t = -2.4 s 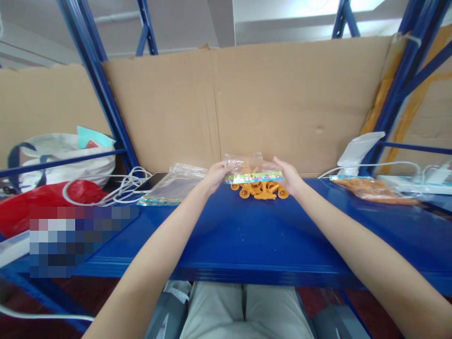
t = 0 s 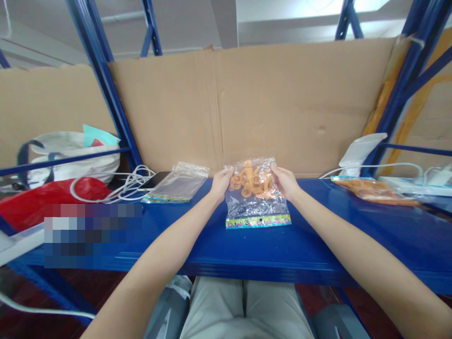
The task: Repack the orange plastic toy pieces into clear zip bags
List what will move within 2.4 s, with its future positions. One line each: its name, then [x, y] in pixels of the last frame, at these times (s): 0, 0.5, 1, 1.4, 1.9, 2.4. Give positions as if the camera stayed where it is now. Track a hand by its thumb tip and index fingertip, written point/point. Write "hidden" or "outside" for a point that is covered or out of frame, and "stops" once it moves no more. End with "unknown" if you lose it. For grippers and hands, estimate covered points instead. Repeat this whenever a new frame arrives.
clear zip bag with colorful header: [255, 192] [255, 191] [259, 189] [259, 188] [272, 178] [256, 161]
left hand: [234, 164]/[234, 175] [227, 158]/[234, 168] [227, 159]/[229, 169] [238, 166]/[236, 176] [260, 187]/[254, 163] [247, 180]/[265, 170]
right hand: [268, 163]/[270, 172] [270, 160]/[268, 170] [274, 161]/[270, 163] [275, 160]/[272, 164] [288, 160]/[288, 160] [286, 150]/[283, 151]

